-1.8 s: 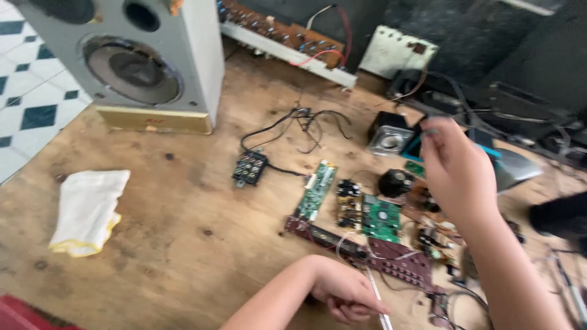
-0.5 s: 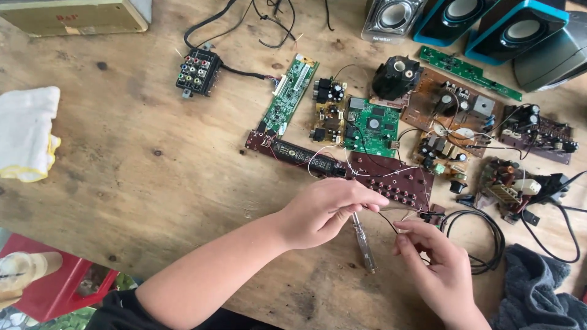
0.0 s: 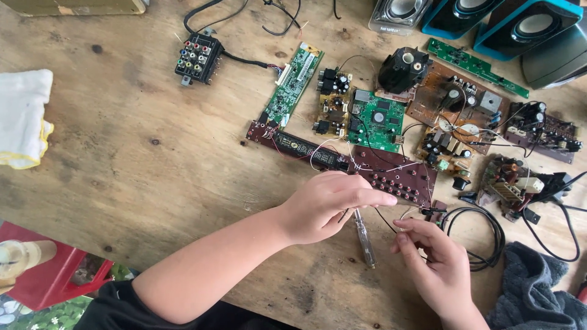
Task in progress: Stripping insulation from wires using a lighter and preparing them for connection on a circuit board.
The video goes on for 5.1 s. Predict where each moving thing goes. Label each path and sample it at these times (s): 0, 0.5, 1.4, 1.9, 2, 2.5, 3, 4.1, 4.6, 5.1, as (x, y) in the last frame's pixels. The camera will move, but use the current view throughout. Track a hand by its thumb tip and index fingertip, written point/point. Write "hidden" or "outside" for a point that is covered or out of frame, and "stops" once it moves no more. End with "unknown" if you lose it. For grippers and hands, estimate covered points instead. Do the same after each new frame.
short thin black wire: (382, 215) (371, 221) (311, 247) (324, 233) (328, 239) (372, 221) (362, 228) (391, 213) stops
green lighter: hidden hidden outside outside outside outside outside (419, 219) (416, 217) (415, 216)
left hand: (356, 197)/(387, 200) (356, 191)/(378, 179) (379, 214)/(404, 235) (370, 196)/(381, 208) (371, 206)/(392, 216) (372, 223)/(396, 231) (372, 225)/(381, 244) (383, 214)/(388, 227) stops
right hand: (403, 237)/(396, 225) (406, 245)/(398, 237) (510, 225)/(510, 214) (411, 234)/(413, 236) (437, 230)/(437, 228) outside outside (426, 223)/(421, 215) (420, 225)/(427, 215) (419, 224)/(426, 214)

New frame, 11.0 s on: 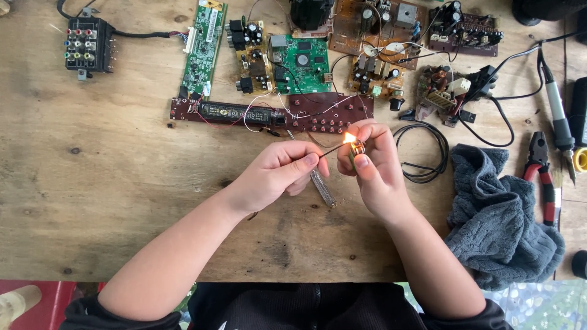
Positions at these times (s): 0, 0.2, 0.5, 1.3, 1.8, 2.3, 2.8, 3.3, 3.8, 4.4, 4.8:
short thin black wire: (323, 155) (323, 155) (321, 154) (324, 161) (273, 214) (275, 208) (274, 206) (274, 205) (272, 206) (268, 209) (266, 210)
green lighter: (357, 152) (356, 154) (352, 152) (577, 207) (558, 228) hidden hidden hidden hidden hidden hidden
clear-handled tester screwdriver: (318, 182) (318, 182) (318, 182) (318, 182) (319, 179) (317, 227) stops
left hand: (318, 156)/(327, 170) (317, 156)/(327, 170) (315, 155)/(325, 169) (314, 167)/(327, 183) (267, 225)/(263, 228) (260, 218)/(267, 217) (261, 216)/(266, 212) (260, 216)/(266, 212) (258, 216)/(262, 217) (257, 216)/(255, 226) (255, 219)/(254, 226)
right hand: (360, 155)/(360, 142) (358, 156)/(359, 142) (342, 169)/(347, 142) (559, 208)/(571, 211) (326, 206)/(335, 186) (337, 248)/(327, 228) (335, 249)/(329, 231) (338, 246)/(328, 229) stops

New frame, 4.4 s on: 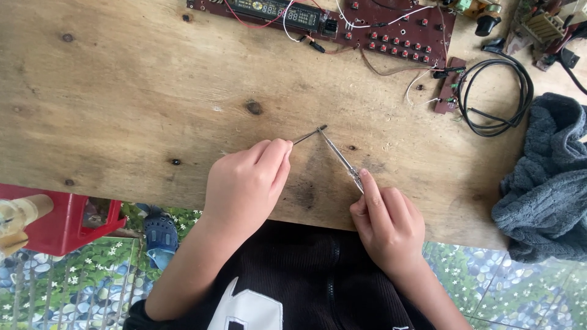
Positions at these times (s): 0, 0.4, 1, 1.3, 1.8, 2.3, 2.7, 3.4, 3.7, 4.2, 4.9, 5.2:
short thin black wire: (297, 142) (295, 143) (256, 136) (270, 141) (273, 140) (273, 139) (272, 140) (281, 143) (301, 167) (339, 197) (338, 193) (318, 180)
clear-handled tester screwdriver: (352, 171) (352, 170) (353, 170) (348, 176) (328, 164) (331, 166) (331, 166) (348, 151) (380, 126) stops
left hand: (284, 149)/(281, 160) (280, 151)/(279, 159) (243, 148)/(243, 154) (256, 152)/(255, 160) (257, 150)/(259, 164) (259, 147)/(259, 159) (258, 148)/(259, 159) (270, 151)/(268, 153) (290, 175)/(292, 179) (325, 198)/(326, 204) (320, 195)/(322, 201) (311, 183)/(313, 185)
right hand: (371, 193)/(365, 173) (370, 192)/(364, 173) (370, 192)/(366, 172) (364, 199)/(361, 177) (350, 185)/(340, 163) (352, 186)/(341, 165) (353, 185)/(340, 165) (365, 179)/(362, 152) (393, 156)/(403, 133) (370, 214)/(364, 179) (374, 197)/(374, 193) outside

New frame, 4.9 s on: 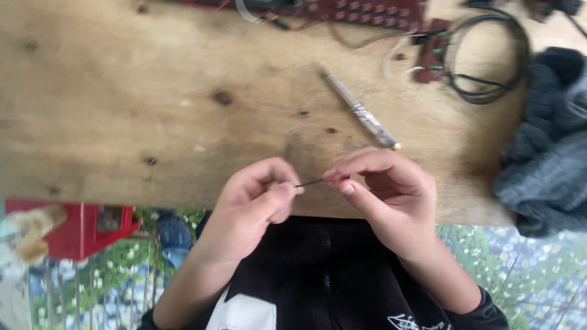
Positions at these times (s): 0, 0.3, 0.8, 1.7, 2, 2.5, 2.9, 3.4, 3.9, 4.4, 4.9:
short thin black wire: (308, 183) (291, 171) (297, 168) (278, 160) (282, 171) (286, 174) (283, 175) (285, 176) (287, 175) stops
green lighter: hidden outside outside (384, 149) (340, 138) (320, 159) (313, 158) stops
left hand: (292, 187)/(295, 193) (282, 176)/(286, 178) (290, 170)/(296, 174) (266, 172)/(276, 162) (270, 177)/(283, 171) (273, 179)/(285, 174) (272, 178)/(284, 175) (275, 180)/(288, 176) stops
right hand: (343, 185)/(345, 181) outside outside (378, 169)/(363, 109) (334, 145)/(323, 122) (309, 166)/(314, 162) (311, 167)/(309, 156) (307, 169)/(308, 160) (309, 173)/(309, 162) stops

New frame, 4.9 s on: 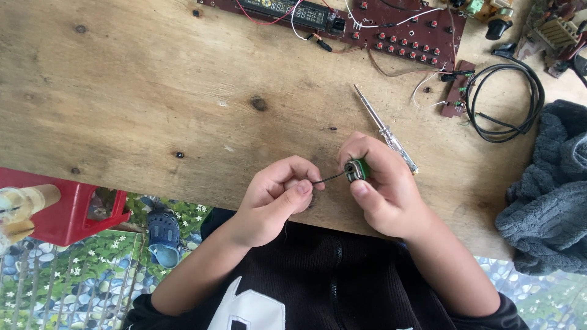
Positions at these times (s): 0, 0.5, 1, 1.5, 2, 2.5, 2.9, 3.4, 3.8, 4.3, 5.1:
short thin black wire: (316, 182) (316, 182) (316, 182) (316, 182) (315, 182) (316, 181) (316, 181) (315, 181) (315, 181) (315, 180) (288, 161)
green lighter: (357, 170) (358, 168) (356, 171) (356, 171) (356, 171) (357, 172) (357, 172) (354, 174) (354, 174) (355, 173) (419, 127)
left hand: (307, 186)/(318, 182) (306, 185)/(318, 183) (306, 184)/(318, 182) (305, 184)/(316, 182) (306, 183)/(317, 184) (307, 181)/(318, 182) (307, 180)/(319, 182) (306, 181)/(318, 183) (306, 181)/(317, 183) (306, 180)/(317, 182) (277, 171)/(277, 171)
right hand: (351, 182)/(340, 173) (352, 179)/(346, 171) (343, 181)/(362, 157) (343, 182)/(360, 156) (342, 181)/(358, 156) (343, 183)/(358, 155) (342, 185)/(359, 156) (336, 187)/(354, 157) (339, 186)/(356, 158) (339, 186)/(357, 157) (388, 158)/(403, 138)

